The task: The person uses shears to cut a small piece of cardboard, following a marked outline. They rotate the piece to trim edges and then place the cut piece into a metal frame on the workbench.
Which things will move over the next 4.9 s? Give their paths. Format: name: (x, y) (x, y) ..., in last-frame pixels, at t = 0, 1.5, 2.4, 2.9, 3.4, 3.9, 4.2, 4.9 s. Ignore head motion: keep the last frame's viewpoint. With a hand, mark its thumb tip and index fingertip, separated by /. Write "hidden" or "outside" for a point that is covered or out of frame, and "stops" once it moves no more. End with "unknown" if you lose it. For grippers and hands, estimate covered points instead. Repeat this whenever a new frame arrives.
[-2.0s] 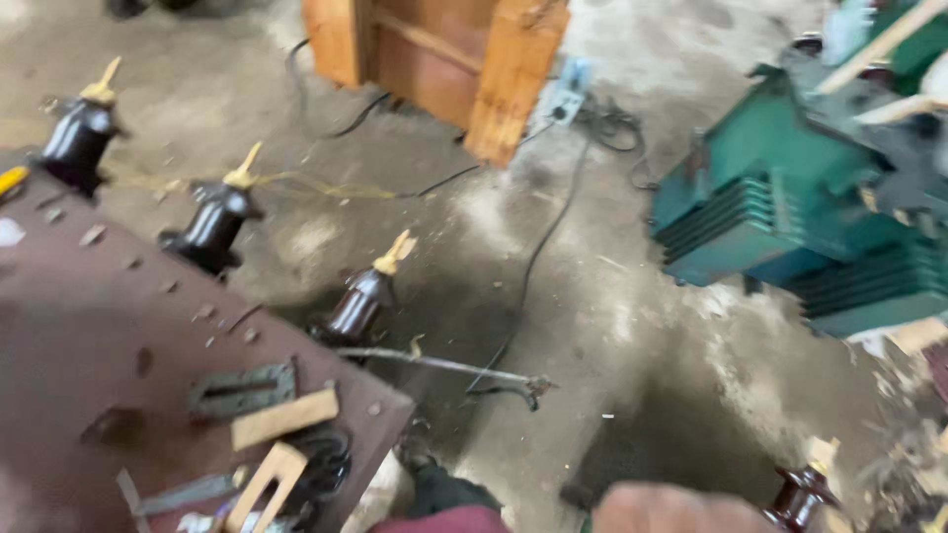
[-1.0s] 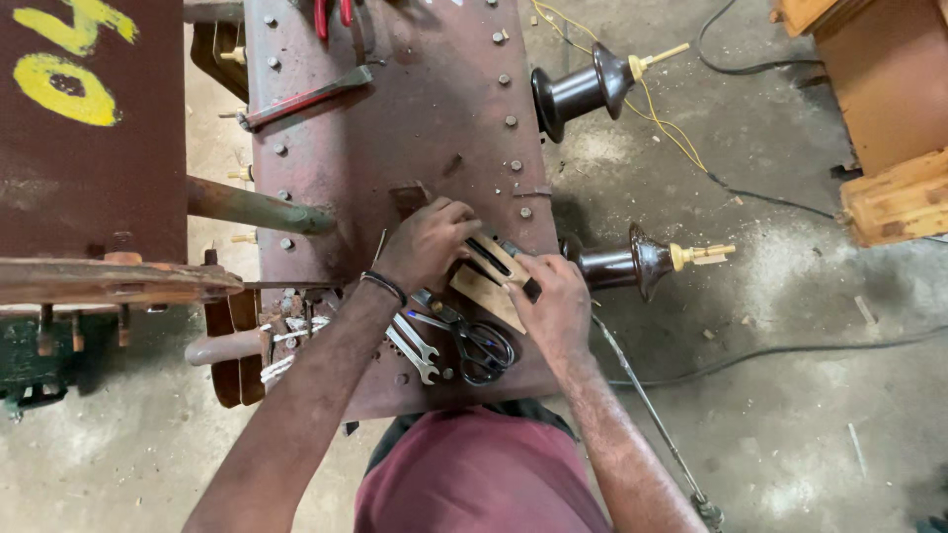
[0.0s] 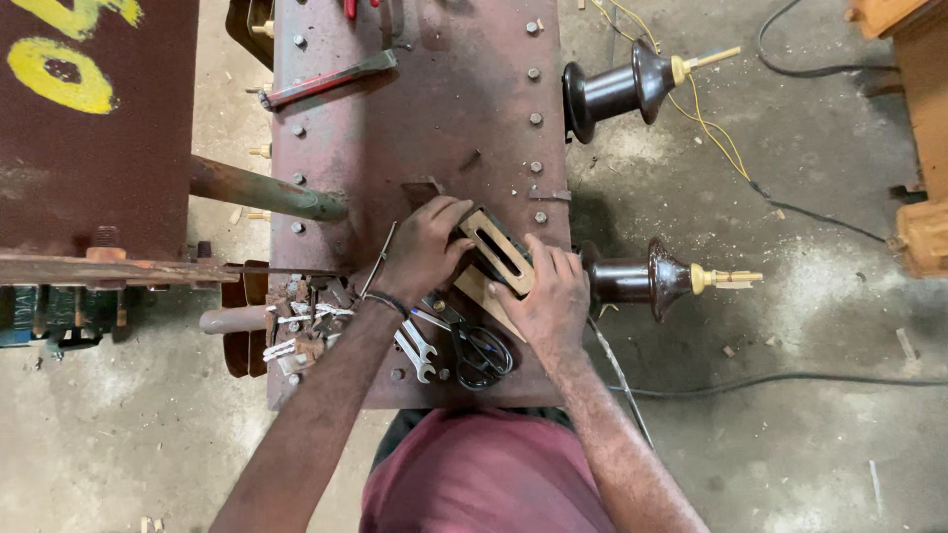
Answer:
slotted brown cardboard gasket: (496, 253) (472, 327) (470, 344) (473, 364) (469, 369) (464, 369) (476, 373) (496, 395)
grey slotted metal frame: (505, 247) (416, 342) (382, 400) (405, 386) (406, 388) (415, 376) (440, 371) (451, 390)
left hand: (470, 243)/(466, 204) (412, 302)/(468, 280) (414, 337)/(461, 297) (423, 351)/(467, 311) (417, 352)/(461, 314) (402, 358)/(444, 314) (424, 370)/(441, 325) (415, 393)/(431, 373)
right hand: (496, 288)/(529, 242) (473, 370)/(508, 321) (496, 358)/(507, 331) (477, 392)/(502, 352) (468, 409)/(504, 355) (516, 408)/(530, 367) (541, 400)/(554, 372) (571, 402)/(579, 381)

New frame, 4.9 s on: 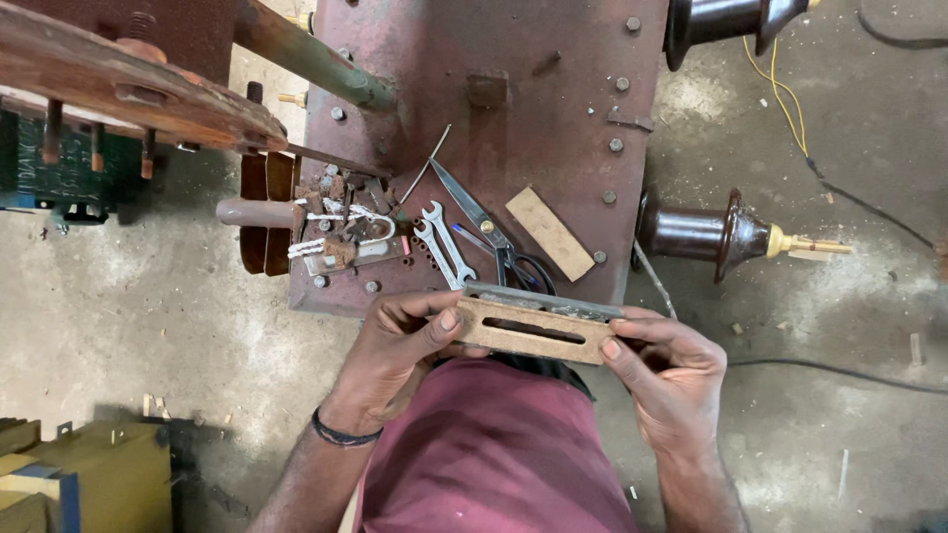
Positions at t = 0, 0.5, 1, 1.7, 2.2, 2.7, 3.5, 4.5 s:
slotted brown cardboard gasket: (533, 330) (533, 340) (529, 320) (497, 318) (413, 345) (399, 309) (389, 311) (402, 306)
grey slotted metal frame: (539, 303) (537, 311) (533, 296) (503, 299) (420, 330) (405, 294) (397, 297) (411, 294)
left hand: (450, 315)/(467, 298) (447, 328)/(470, 308) (450, 308)/(471, 293) (444, 293)/(454, 292) (364, 324)/(374, 323) (375, 279)/(374, 272) (389, 331)/(349, 272) (406, 328)/(362, 266)
right hand: (608, 350)/(621, 330) (612, 353)/(622, 332) (606, 330)/(613, 304) (555, 336)/(561, 304) (446, 377)/(459, 320) (398, 344)/(413, 306) (401, 340)/(413, 315) (416, 360)/(435, 322)

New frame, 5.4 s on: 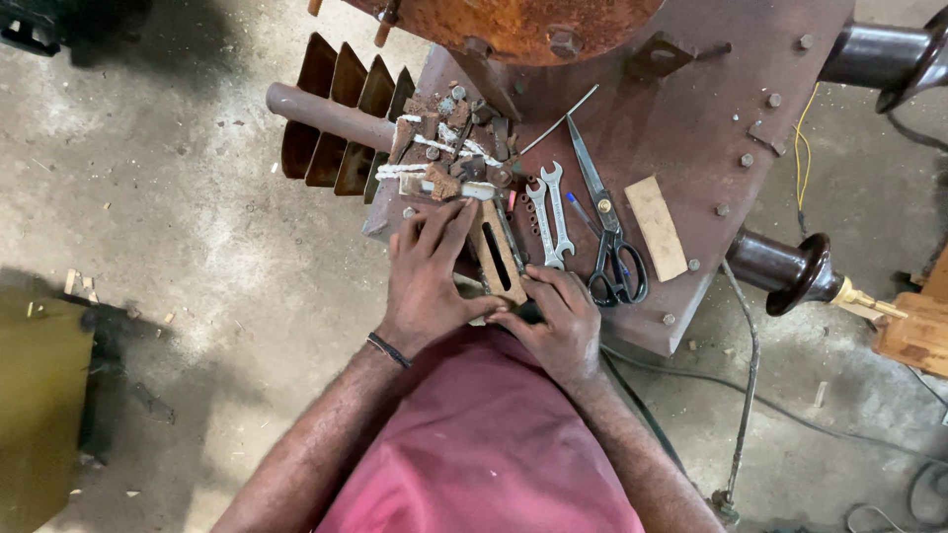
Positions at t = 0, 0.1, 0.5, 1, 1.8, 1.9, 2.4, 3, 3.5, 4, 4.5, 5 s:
blue ballpoint pen: (592, 230) (592, 230) (592, 230) (590, 217) (615, 227) (562, 243) (574, 264) (562, 279) (559, 279) (575, 280) (539, 294) (523, 301)
right hand: (493, 317)/(526, 283) (493, 317)/(526, 281) (567, 265)/(581, 246) (583, 234)/(593, 215) (581, 233)/(586, 236) (539, 247)/(546, 247) (567, 248)/(535, 254) (517, 260)/(519, 249) (514, 257)/(517, 246) (522, 257)/(527, 250) (495, 274)/(504, 268) (488, 274)/(499, 276)

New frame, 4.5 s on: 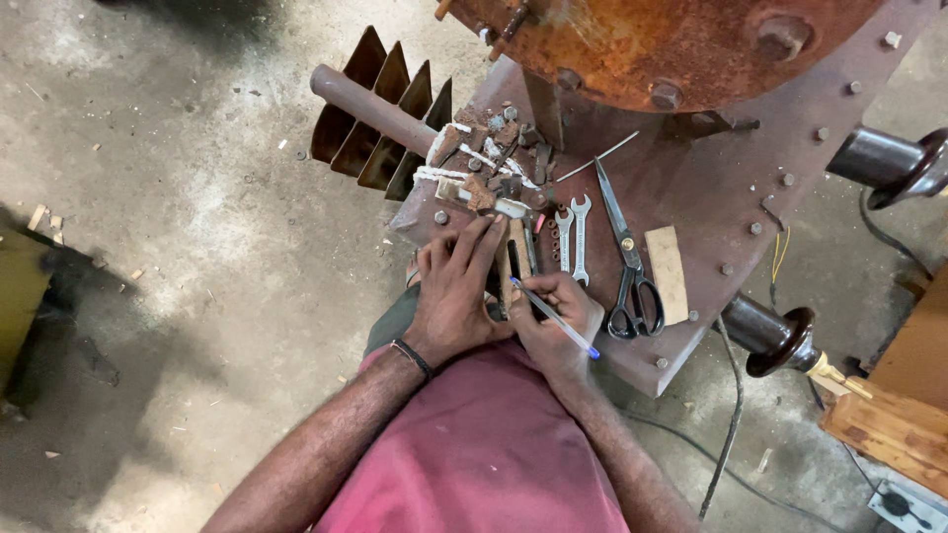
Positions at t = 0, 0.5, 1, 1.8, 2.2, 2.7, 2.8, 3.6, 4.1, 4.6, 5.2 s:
blue ballpoint pen: (555, 318) (537, 323) (536, 322) (547, 328) (577, 354) (583, 367) (579, 366) (573, 361) (549, 342) (569, 373) (548, 355)
left hand: (509, 323)/(496, 218) (508, 312)/(496, 219) (509, 313)/(496, 219) (511, 314)/(497, 217) (520, 332)/(495, 215) (520, 331)/(500, 214) (519, 329)/(500, 214) (520, 328)/(499, 212) (530, 323)/(498, 213) (521, 329)/(500, 214) (511, 330)/(501, 216)
right hand: (518, 292)/(529, 288) (511, 291)/(521, 294) (508, 292)/(517, 292) (514, 296)/(523, 299) (548, 319)/(559, 318) (554, 327)/(564, 330) (552, 327)/(561, 330) (547, 320)/(555, 323) (530, 310)/(537, 302) (542, 327)/(547, 323) (515, 329)/(522, 322)

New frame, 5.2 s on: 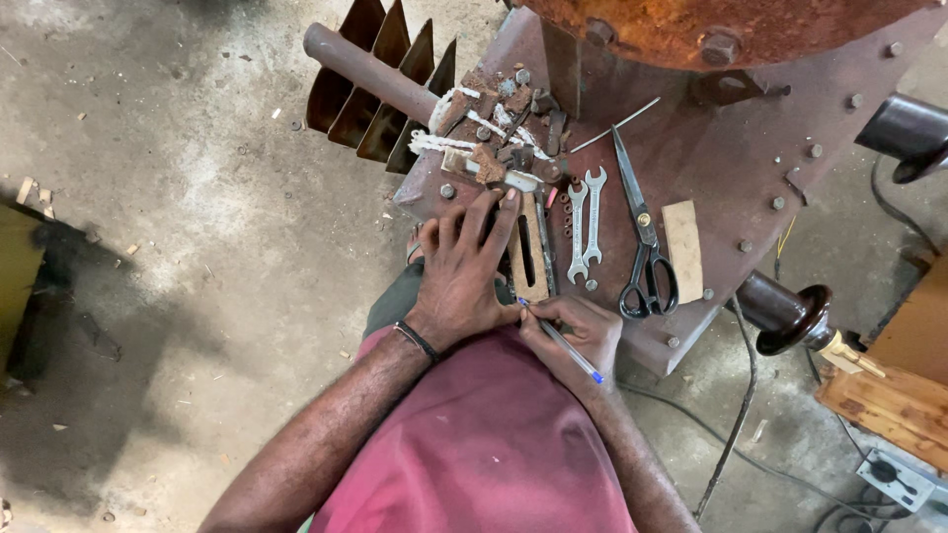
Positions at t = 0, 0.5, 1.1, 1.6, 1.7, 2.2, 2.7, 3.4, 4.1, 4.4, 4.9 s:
grey slotted metal frame: (545, 247) (546, 249) (545, 248) (538, 236) (539, 233) (533, 232) (532, 237) hidden hidden hidden (504, 226)
blue ballpoint pen: (561, 341) (564, 344) (588, 340) (559, 290) (557, 290) (551, 282) (574, 238) (556, 242) (548, 242) (547, 246) (519, 240)
left hand: (520, 314)/(510, 194) (517, 311)/(510, 193) (524, 316)/(509, 195) (527, 307)/(500, 199) (524, 312)/(509, 208) (520, 300)/(526, 224) (517, 299)/(523, 226) (522, 299)/(518, 229) (519, 303)/(516, 232) (507, 288)/(517, 234) (509, 288)/(515, 254)
right hand: (526, 313)/(533, 305) (528, 312)/(536, 308) (541, 302)/(549, 300) (528, 269)/(539, 249) (529, 268)/(540, 248) (530, 262)/(540, 244) (546, 221)/(558, 214) (536, 214)/(551, 221) (534, 218)/(544, 222) (533, 217)/(547, 218) (517, 219)/(527, 213)

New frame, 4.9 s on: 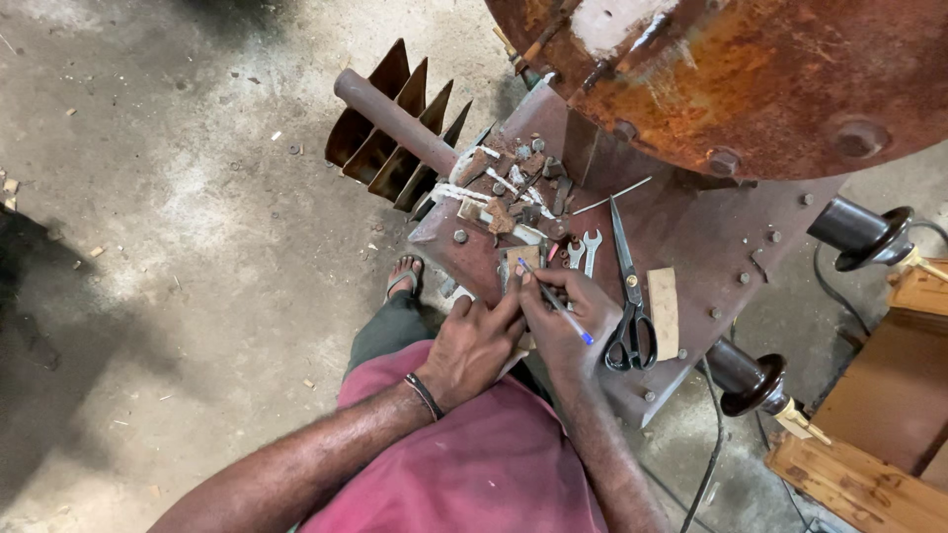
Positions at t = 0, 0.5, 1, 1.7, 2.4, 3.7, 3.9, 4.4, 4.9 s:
slotted brown cardboard gasket: (521, 293) (523, 292) (522, 292) (529, 301) (533, 309) (430, 251) (452, 238) (574, 293) (644, 347)
grey slotted metal frame: (511, 281) (512, 278) (512, 278) (579, 300) (608, 309) (742, 255) stops
blue ballpoint pen: (555, 302) (552, 293) (555, 294) (694, 229) (716, 232) stops
large black-handled shears: (631, 281) (631, 281) (631, 281) (631, 281) (631, 281) (603, 253) (601, 254) (681, 325) (764, 316)
left hand: (512, 339)/(521, 308) (513, 338)/(516, 316) (512, 336)/(516, 311) (524, 363)/(520, 263) (507, 273)/(502, 253) (442, 232)/(449, 230) (463, 210)/(460, 209) (600, 248)/(600, 242) (642, 372)/(637, 354)
right hand: (531, 278)/(542, 274) (526, 274)/(537, 266) (525, 274)/(533, 270) (671, 251)/(686, 254) (510, 363)/(571, 302) (585, 321)/(608, 305) (580, 318)/(605, 303) (686, 411)/(636, 371) (667, 361)/(674, 339)

